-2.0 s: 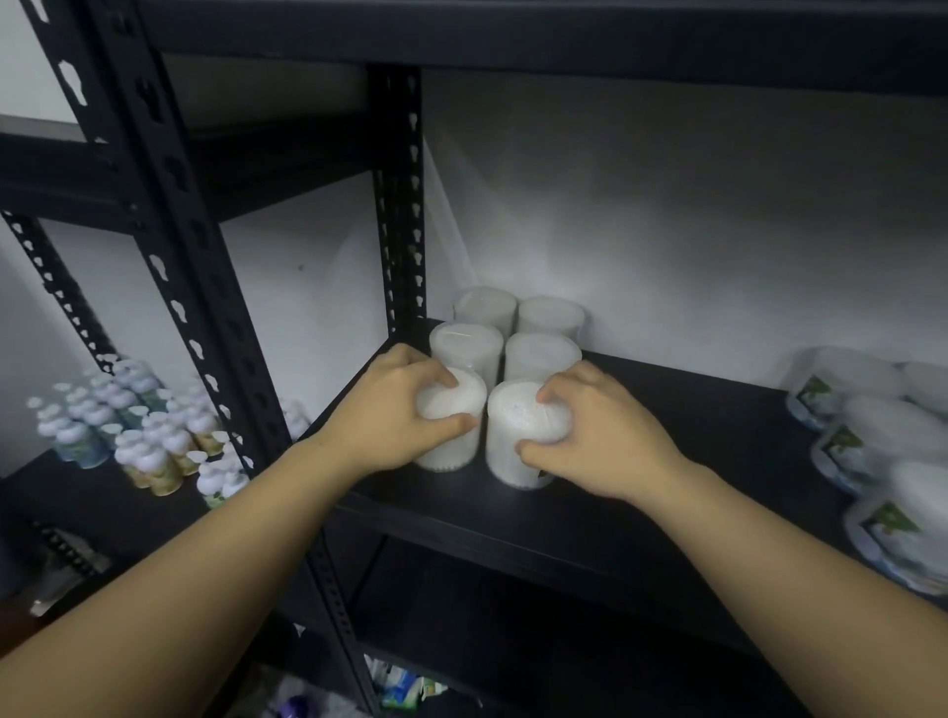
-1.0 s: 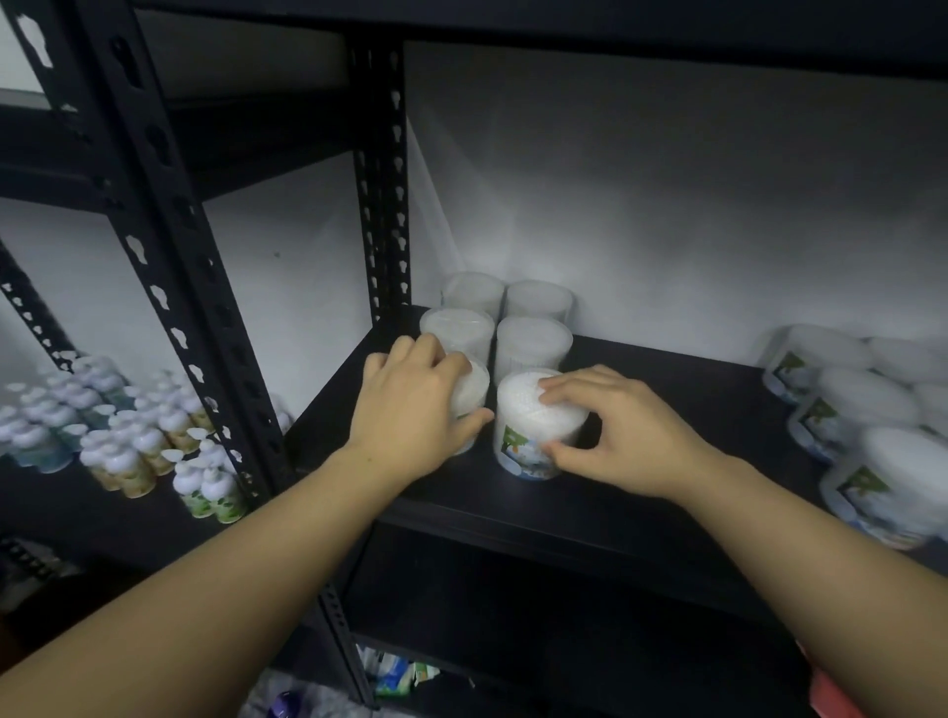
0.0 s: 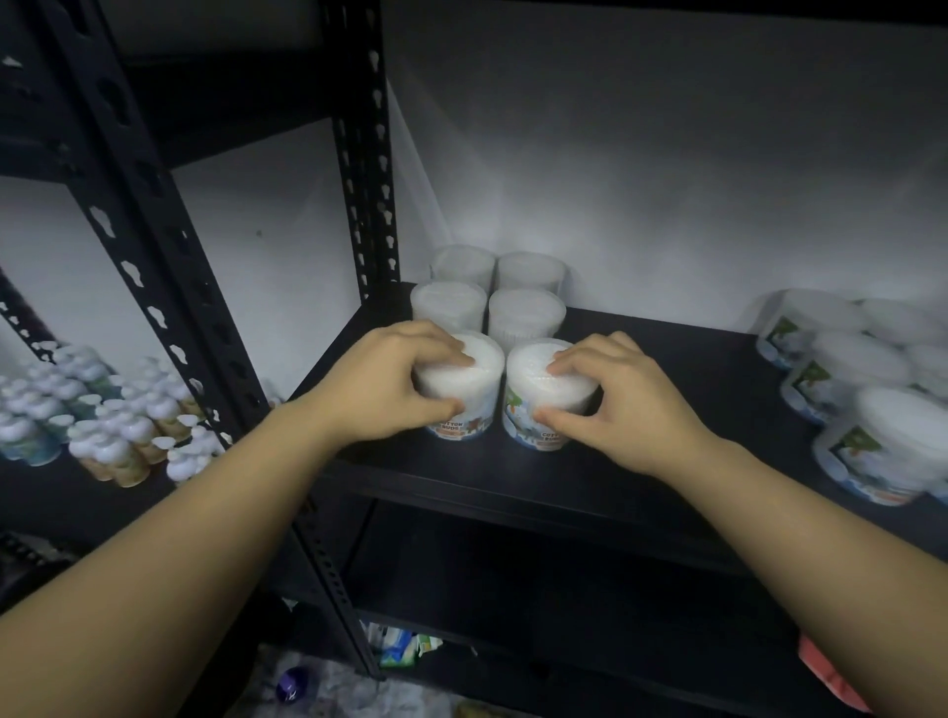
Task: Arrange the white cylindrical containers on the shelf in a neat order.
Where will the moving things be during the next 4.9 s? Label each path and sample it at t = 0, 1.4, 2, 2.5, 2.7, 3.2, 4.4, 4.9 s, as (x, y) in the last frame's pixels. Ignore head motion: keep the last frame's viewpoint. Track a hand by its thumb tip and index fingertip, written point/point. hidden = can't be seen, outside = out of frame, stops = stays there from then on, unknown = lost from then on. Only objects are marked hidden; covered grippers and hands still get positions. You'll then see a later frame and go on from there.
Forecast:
white cotton swab tub: (461, 386) (664, 332) (674, 312) (680, 311) (681, 312) (684, 311) (671, 311) (671, 311)
white cotton swab tub: (544, 394) (727, 337) (736, 318) (740, 318) stops
white cotton swab tub: (526, 315) (526, 315) (526, 315) (526, 315) (526, 315) (526, 315) (530, 349) (572, 416)
white cotton swab tub: (530, 272) (530, 272) (530, 272) (530, 272) (530, 272) (530, 272) (538, 278) (572, 333)
white cotton swab tub: (449, 306) (449, 306) (449, 306) (449, 306) (449, 306) (449, 306) (449, 332) (453, 332)
left hand: (456, 405)/(469, 358) (668, 334)/(672, 299) (672, 317)/(677, 287) (682, 317)/(685, 286) (683, 317)/(687, 286) (685, 319)/(686, 285) (471, 281)/(471, 264) (472, 280)/(473, 264)
right hand: (543, 415)/(551, 374) (728, 347)/(734, 315) (732, 329)/(740, 299) (743, 327)/(749, 296) (744, 326)/(751, 296) (742, 328)/(751, 298) (510, 298)/(514, 272) (559, 365)/(551, 329)

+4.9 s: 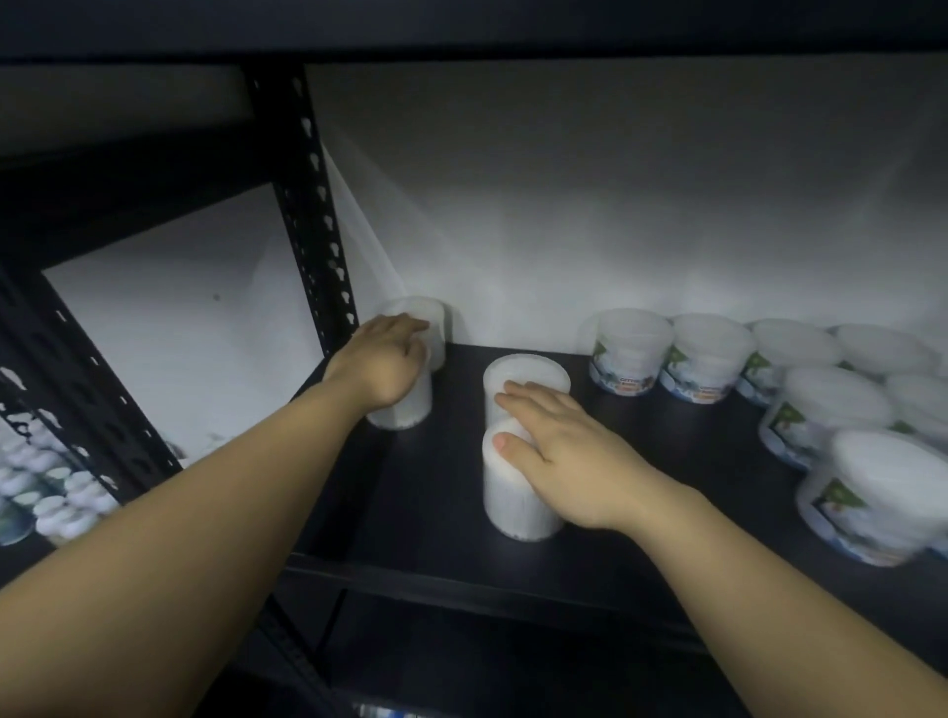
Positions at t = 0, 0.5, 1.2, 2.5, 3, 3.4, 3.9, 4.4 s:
white cotton swab tub: (520, 484) (533, 503) (560, 506) (631, 484) (631, 487) (634, 488) (652, 487) (662, 490)
white cotton swab tub: (524, 386) (537, 396) (546, 402) (544, 481) (547, 479) (552, 479) (558, 474) (571, 477)
left hand: (419, 336)/(423, 317) (421, 341)/(421, 322) (531, 409)/(544, 407) (536, 514)/(559, 437) (536, 509)/(560, 440) (581, 507)/(552, 431) (538, 496)/(564, 439) (566, 499)/(565, 448)
right hand: (501, 430)/(496, 387) (504, 452)/(505, 396) (558, 543)/(548, 486) (639, 519)/(617, 456) (640, 529)/(613, 447) (606, 502)/(625, 449) (672, 520)/(636, 465) (665, 513)/(650, 467)

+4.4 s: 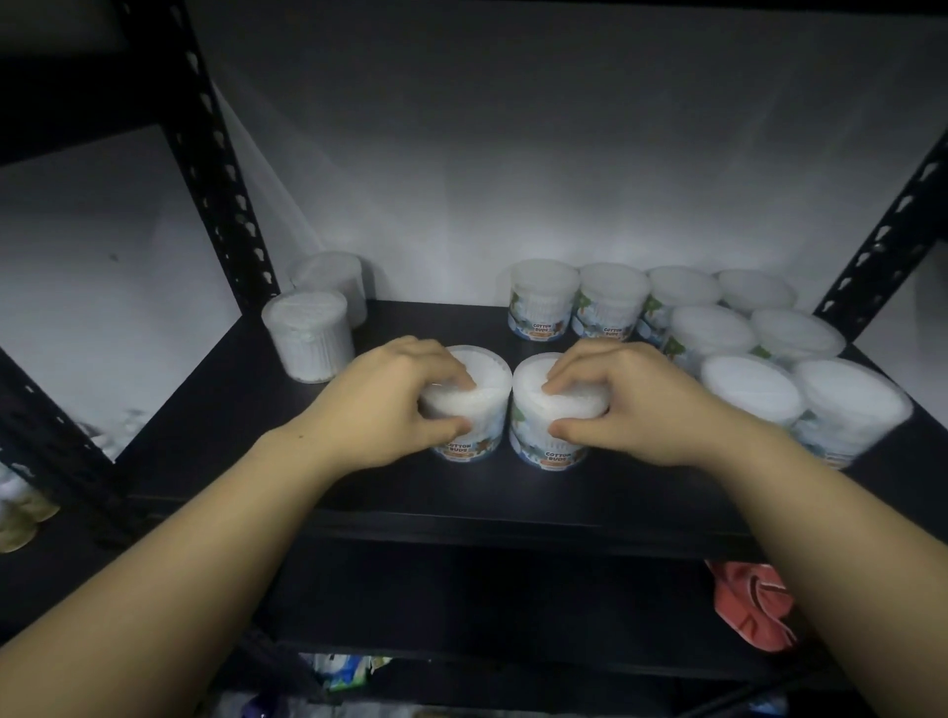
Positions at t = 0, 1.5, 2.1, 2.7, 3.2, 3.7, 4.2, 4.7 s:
white cotton swab tub: (552, 413) (623, 348) (630, 338) stops
white cotton swab tub: (468, 404) (556, 343) (551, 333) stops
white cotton swab tub: (310, 335) (310, 335) (310, 335) (266, 333) (273, 341) (321, 370) (366, 398) (377, 402)
white cotton swab tub: (332, 281) (332, 281) (332, 281) (323, 292) (361, 331) (415, 378) (451, 399) (453, 401)
left hand: (467, 426)/(469, 383) (557, 352)/(560, 320) (371, 348)/(342, 291) (296, 363)/(275, 315) (295, 356)/(281, 317) (356, 409)/(323, 373) (369, 424)/(372, 373) (395, 422)/(382, 384)
right hand: (553, 432)/(544, 394) (632, 353)/(626, 326) (459, 321)/(462, 309) (312, 321)/(311, 275) (355, 368)/(350, 308) (390, 421)/(419, 376) (453, 432)/(441, 386) (427, 432)/(444, 383)

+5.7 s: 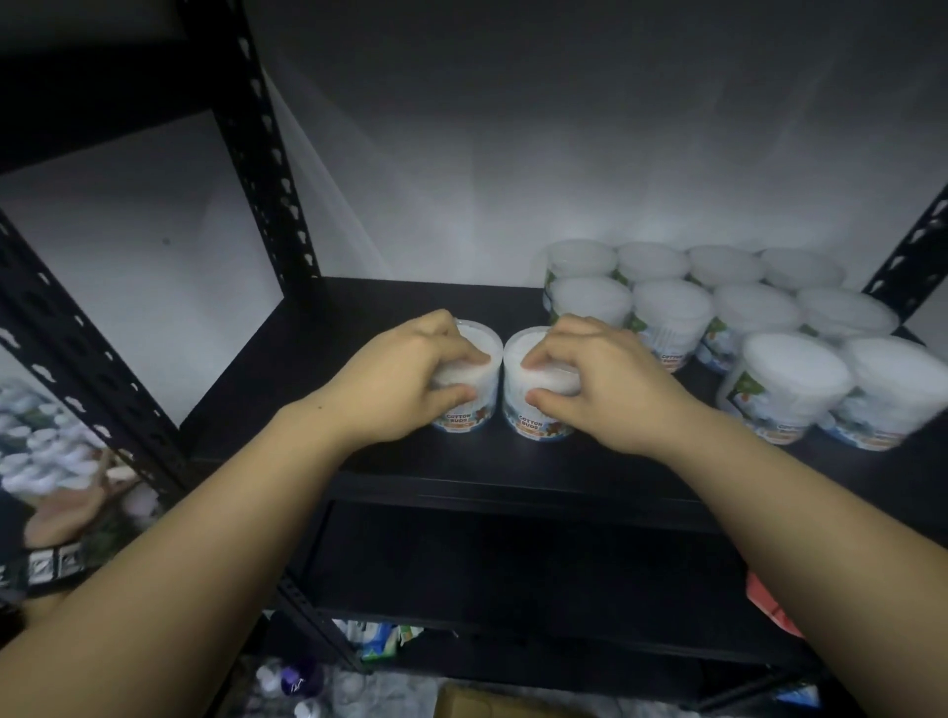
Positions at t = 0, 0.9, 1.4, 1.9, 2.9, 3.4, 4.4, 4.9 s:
white cotton swab tub: (670, 323) (670, 323) (670, 323) (670, 323) (670, 323) (670, 323) (692, 319) (770, 326)
white cotton swab tub: (590, 302) (590, 302) (590, 302) (590, 302) (590, 302) (590, 302) (612, 330) (688, 326)
white cotton swab tub: (465, 378) (573, 389) (591, 391) (612, 399) (719, 410) (705, 406) (696, 407) (696, 407)
white cotton swab tub: (539, 383) (663, 397) (687, 396) (706, 399) (821, 412) (808, 413) stops
white cotton swab tub: (749, 318) (749, 318) (749, 318) (749, 318) (749, 318) (749, 318) (748, 325) (809, 334)
white cotton swab tub: (846, 315) (846, 315) (846, 315) (846, 315) (846, 315) (846, 315) (858, 333) (943, 343)
white cotton swab tub: (784, 386) (784, 386) (788, 388) (792, 397) (894, 419) (890, 426) stops
white cotton swab tub: (886, 392) (886, 392) (882, 402) (929, 385) outside outside stops
left hand: (471, 393)/(487, 355) (581, 408)/(594, 368) (665, 406)/(675, 353) (690, 413)/(709, 363) (824, 426)/(825, 355) (750, 419)/(739, 366) (687, 315)/(683, 307) (769, 324)/(762, 314)
right hand: (534, 394)/(528, 363) (677, 415)/(656, 378) (797, 386)/(782, 355) (838, 407)/(800, 368) outside/(912, 374) (857, 431)/(823, 386) (792, 327)/(794, 324) (873, 337)/(881, 337)

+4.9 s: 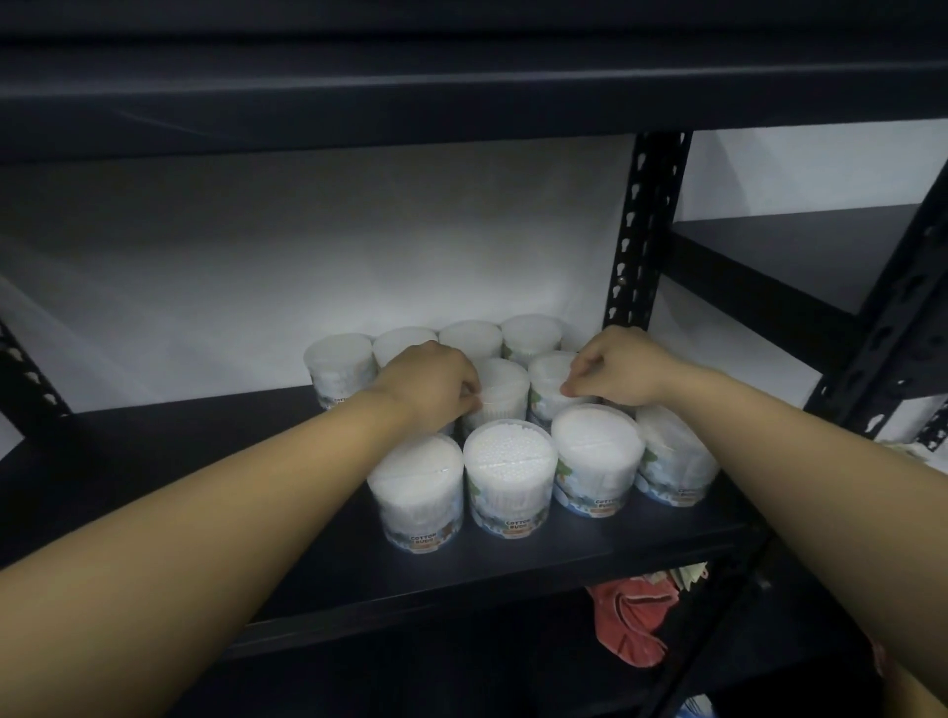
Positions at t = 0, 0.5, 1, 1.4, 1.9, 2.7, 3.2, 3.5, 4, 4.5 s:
white cotton swab tub: (342, 369) (342, 369) (351, 378) (362, 375) (405, 356) (416, 355) (406, 357) stops
white cotton swab tub: (404, 343) (404, 343) (410, 354) (424, 348) (468, 345) (476, 342) (462, 340) stops
white cotton swab tub: (422, 407) (441, 413) (434, 403) stops
white cotton swab tub: (471, 340) (471, 340) (466, 348) (479, 345) (517, 343) (525, 340) (526, 344) (524, 341) (519, 334) (523, 329)
white cotton swab tub: (532, 336) (532, 336) (527, 340) (540, 335) (579, 335) (584, 334) (585, 323) (585, 323) (585, 323) (584, 331)
white cotton swab tub: (557, 385) (578, 385) stops
white cotton swab tub: (630, 382) (641, 378) (643, 355) stops
left hand: (479, 395)/(479, 386) (470, 383)/(473, 376) (398, 365)/(398, 346) (415, 358)/(413, 345) (456, 354)/(450, 343) (463, 354)/(459, 337) (390, 361)/(392, 351) (393, 363)/(389, 354) (411, 366)/(411, 352) (399, 359)/(410, 353)
right hand: (563, 391)/(573, 389) (568, 378)/(571, 381) (474, 353)/(473, 334) (483, 354)/(489, 338) (523, 355)/(526, 339) (532, 348)/(531, 333) (470, 353)/(472, 343) (475, 351)/(475, 350) (537, 347)/(529, 338) (574, 324)/(571, 316)

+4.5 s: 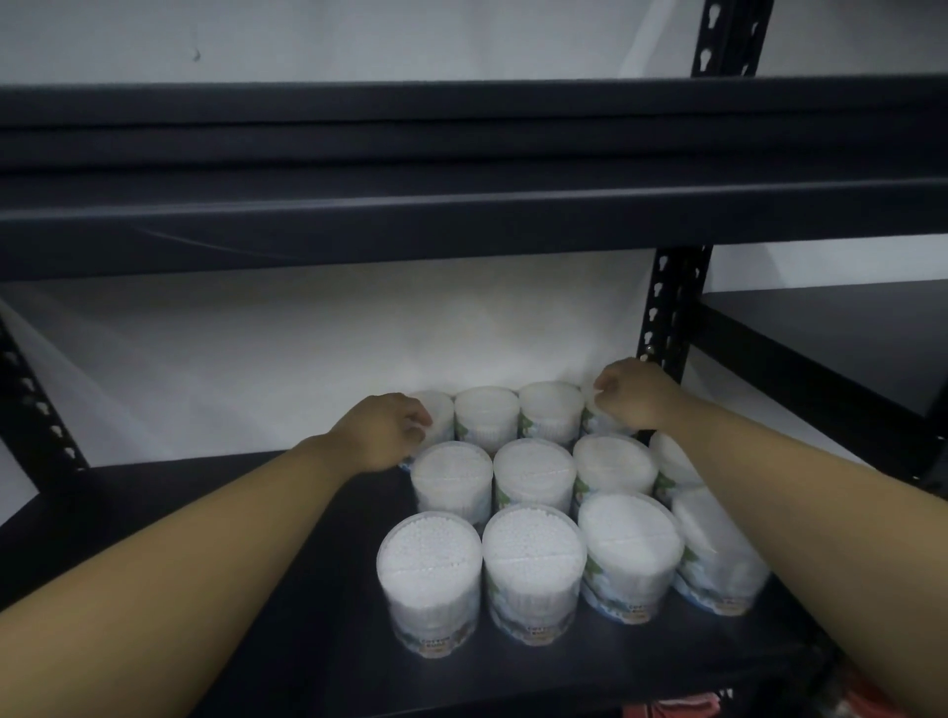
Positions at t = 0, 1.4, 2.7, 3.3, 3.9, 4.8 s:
white cotton swab tub: (535, 472) (495, 472) stops
white cotton swab tub: (452, 478) (424, 474) (422, 482) (425, 477) stops
white cotton swab tub: (615, 465) hidden (613, 468) (572, 463) stops
white cotton swab tub: (674, 460) (674, 460) (674, 460) (674, 460) (674, 460) (645, 465)
left hand: (417, 428)/(429, 421) (407, 491)/(419, 456) (479, 468)/(478, 436) (495, 473)/(484, 446) stops
right hand: (600, 396)/(597, 385) (486, 486)/(485, 448) (568, 457)/(573, 443) (547, 458)/(558, 428) (569, 445)/(573, 418) (629, 454)/(667, 450)

